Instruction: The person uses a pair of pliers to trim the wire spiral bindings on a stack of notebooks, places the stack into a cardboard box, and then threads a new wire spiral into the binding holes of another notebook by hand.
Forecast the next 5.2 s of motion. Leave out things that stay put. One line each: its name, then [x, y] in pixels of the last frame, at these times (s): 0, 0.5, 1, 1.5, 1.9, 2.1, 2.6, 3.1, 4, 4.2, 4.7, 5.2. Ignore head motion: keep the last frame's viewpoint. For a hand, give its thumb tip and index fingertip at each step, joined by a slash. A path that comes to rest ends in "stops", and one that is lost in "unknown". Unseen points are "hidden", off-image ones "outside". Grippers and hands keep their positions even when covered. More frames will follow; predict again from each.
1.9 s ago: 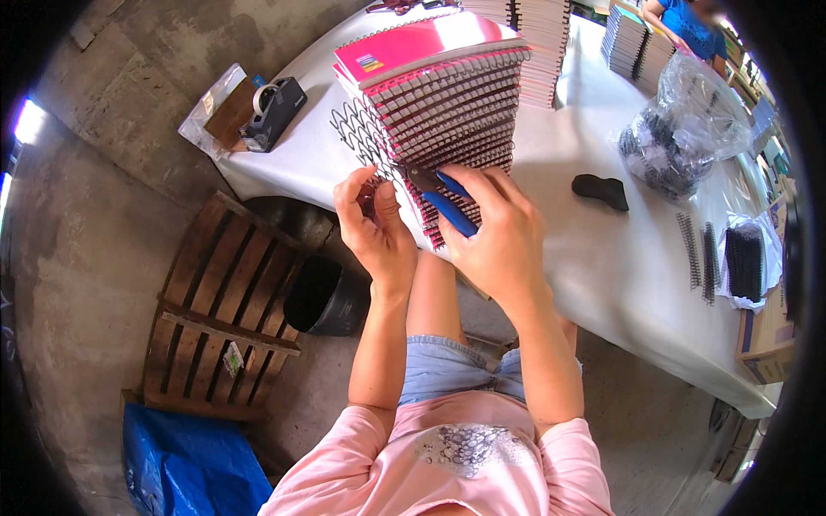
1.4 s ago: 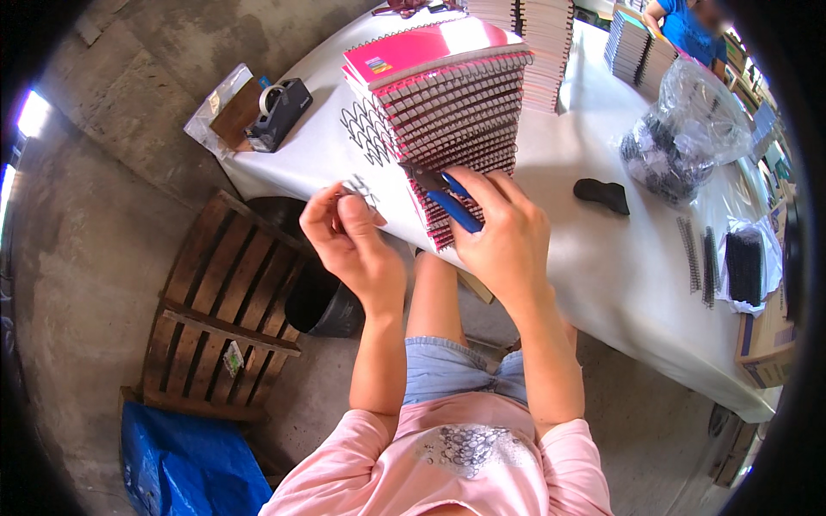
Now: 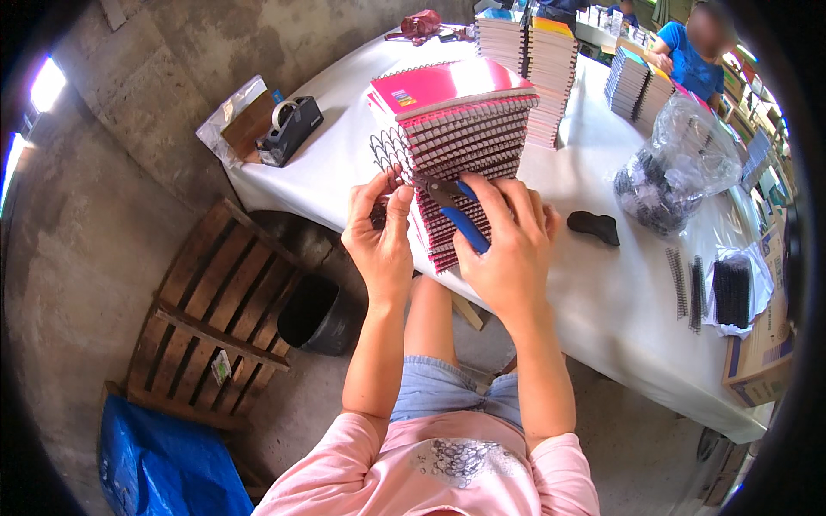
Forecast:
blue-handled cutting pliers: [454, 204] [452, 201] [451, 201] [462, 206] [463, 192] [456, 190] [459, 194] [455, 188] [457, 178] [454, 178] [468, 179] [459, 169]
bunch of black spiral offcuts: [382, 206] [379, 204] [381, 207] [362, 214] [386, 212] [372, 193] [368, 197] [370, 195] [364, 185] [364, 185] [346, 197] [359, 187]
left hand: [404, 186]/[393, 171] [403, 182]/[394, 169] [404, 187]/[396, 172] [342, 196]/[358, 175] [369, 170]/[385, 155] [397, 166]/[397, 159] [391, 168]/[384, 153] [395, 170]/[391, 154] [396, 156]/[394, 145] [396, 154]/[395, 145] [371, 165]/[358, 140] [389, 158]/[385, 137]
right hand: [461, 230]/[470, 179] [457, 231]/[470, 178] [451, 226]/[461, 184] [468, 231]/[473, 185] [472, 221]/[479, 168] [465, 219]/[470, 166] [469, 220]/[474, 173] [458, 214]/[466, 168] [458, 211]/[472, 156] [456, 211]/[467, 157] [482, 209]/[483, 152] [466, 200]/[473, 145]

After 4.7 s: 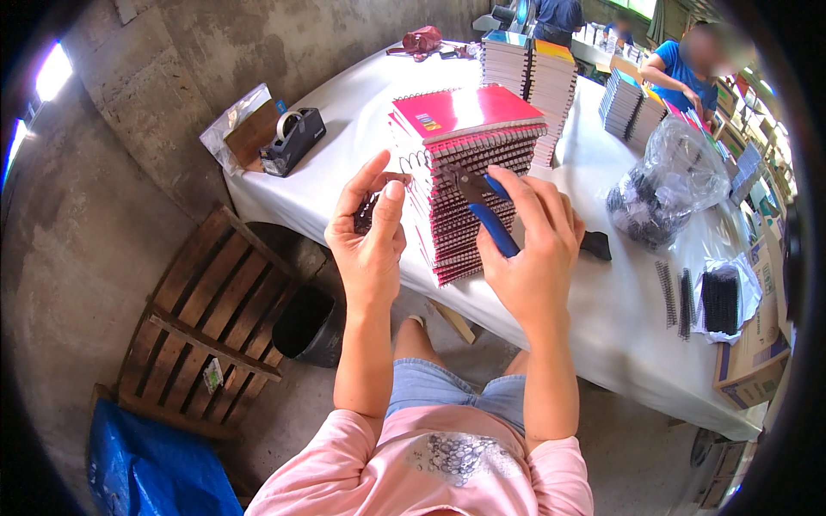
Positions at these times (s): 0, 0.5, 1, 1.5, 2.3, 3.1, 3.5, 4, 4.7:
blue-handled cutting pliers: [480, 199] [472, 190] [492, 203] [638, 342] [630, 340] [533, 283] [517, 251] [482, 203] [461, 215]
bunch of black spiral offcuts: [366, 212] [379, 203] [343, 213] [624, 219] hidden hidden hidden hidden hidden
left hand: [393, 182]/[379, 157] [410, 176]/[405, 156] [360, 194]/[356, 166] [621, 200]/[635, 204] [736, 232]/[736, 222] [458, 168]/[455, 136] [452, 166]/[451, 138] [420, 147]/[440, 124] [421, 150]/[441, 133]
right hand: [491, 227]/[496, 175] [477, 219]/[486, 168] [494, 228]/[504, 178] [629, 351]/[648, 336] [621, 354]/[645, 335] [525, 295]/[533, 264] [506, 268]/[516, 226] [478, 221]/[483, 181] [464, 229]/[462, 207]

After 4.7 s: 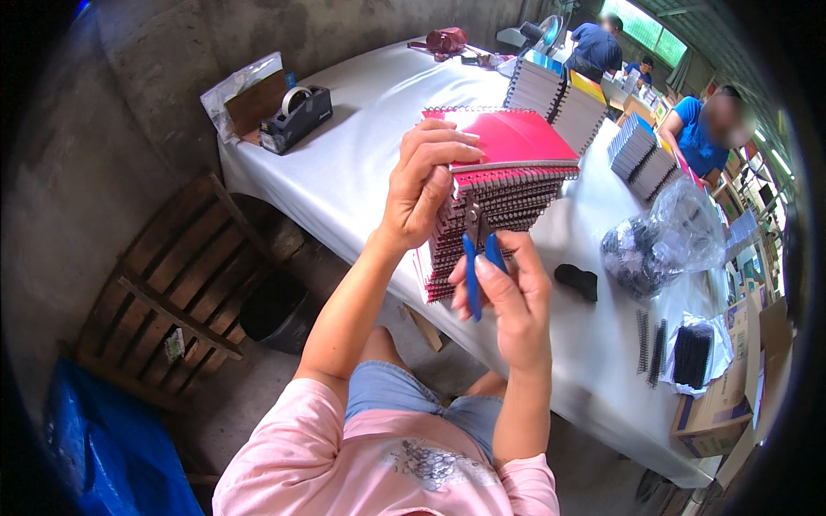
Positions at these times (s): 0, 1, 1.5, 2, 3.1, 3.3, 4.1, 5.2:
blue-handled cutting pliers: [479, 246] [477, 250] [476, 253] [478, 260] [463, 255] [464, 259] [453, 271] [459, 261]
right hand: [480, 263]/[480, 237] [473, 274]/[476, 240] [467, 270]/[483, 234] [469, 277]/[494, 235] [457, 272]/[473, 235] [458, 275]/[459, 248] [454, 282]/[450, 260] [453, 273]/[450, 248]

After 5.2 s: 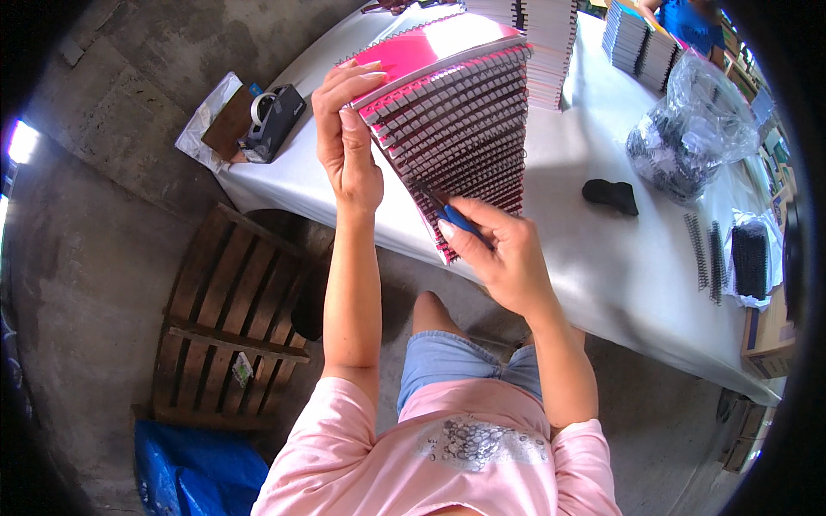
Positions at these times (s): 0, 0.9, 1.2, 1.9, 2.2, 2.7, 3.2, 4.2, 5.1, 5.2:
blue-handled cutting pliers: [452, 214] [453, 221] [464, 226] [446, 238] [457, 231] [451, 243] [459, 234] [460, 231] [477, 230] [483, 226]
left hand: [349, 112]/[379, 81] [349, 117]/[373, 79] [348, 116]/[374, 78] [349, 113]/[380, 79] [348, 107]/[381, 76] [359, 112]/[390, 81] [351, 107]/[378, 72] [337, 105]/[364, 66] [346, 104]/[371, 68] [353, 99]/[379, 68]
right hand: [448, 229]/[438, 203] [449, 237]/[443, 203] [456, 238]/[458, 201] [442, 245]/[435, 226] [455, 242]/[457, 202] [450, 247]/[442, 231] [456, 245]/[456, 210] [459, 243]/[455, 209] [477, 230]/[465, 213] [476, 233]/[475, 211]

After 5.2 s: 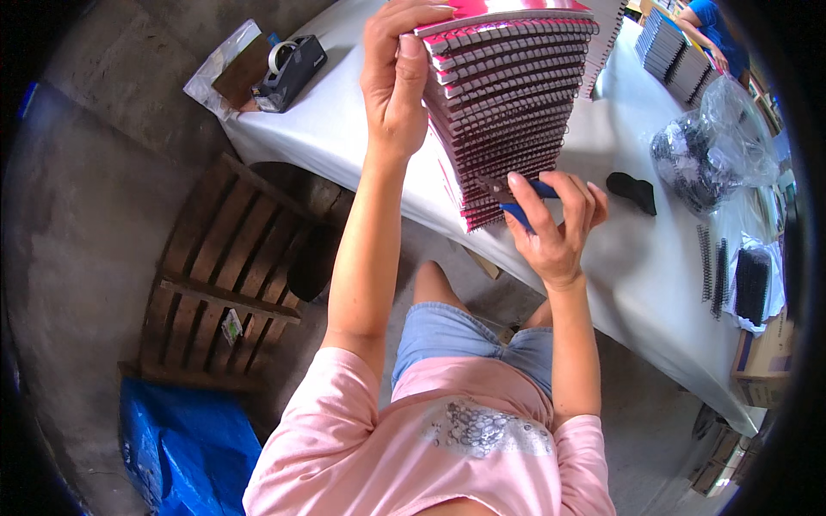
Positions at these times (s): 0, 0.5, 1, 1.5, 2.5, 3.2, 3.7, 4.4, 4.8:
blue-handled cutting pliers: [515, 197] [550, 135] [581, 131] [511, 193] [534, 188] [516, 178] [532, 176] [503, 203] [512, 209]
left hand: [407, 40]/[436, 15] [407, 43]/[438, 18] [408, 43]/[437, 16] [426, 36]/[456, 10] [432, 47]/[460, 16] [445, 49]/[466, 13] [443, 51]/[468, 13] [438, 58]/[455, 20] [433, 59]/[456, 17]
right hand: [504, 205]/[512, 181] [482, 162]/[561, 116] [489, 160]/[585, 122] [489, 208]/[500, 181] [514, 195]/[520, 175] [520, 182]/[504, 172] [524, 177]/[505, 173] [488, 216]/[494, 196] [490, 218]/[493, 191]

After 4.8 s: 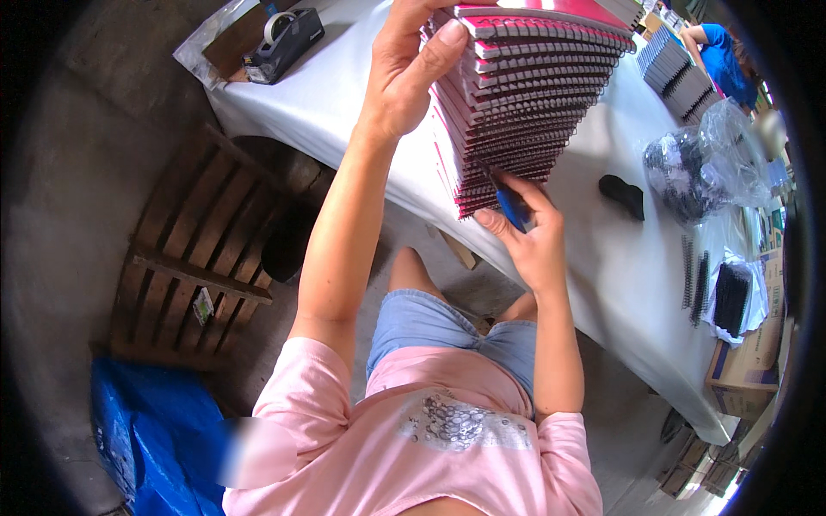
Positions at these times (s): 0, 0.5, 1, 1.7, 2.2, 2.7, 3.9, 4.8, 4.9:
blue-handled cutting pliers: [507, 199] [490, 197] [493, 209] [487, 200] [489, 202] [481, 215] [469, 221] [489, 186] [489, 186]
left hand: [455, 36]/outside [451, 34]/outside [449, 23]/outside [441, 18]/outside [432, 22]/outside unknown
right hand: [486, 206]/[489, 180] [467, 206]/[493, 174] [471, 213]/[491, 183] [468, 208]/[485, 177] [470, 207]/[486, 179] [457, 219]/[476, 190] [464, 214]/[456, 209] [496, 201]/[484, 175] [492, 202]/[484, 175]

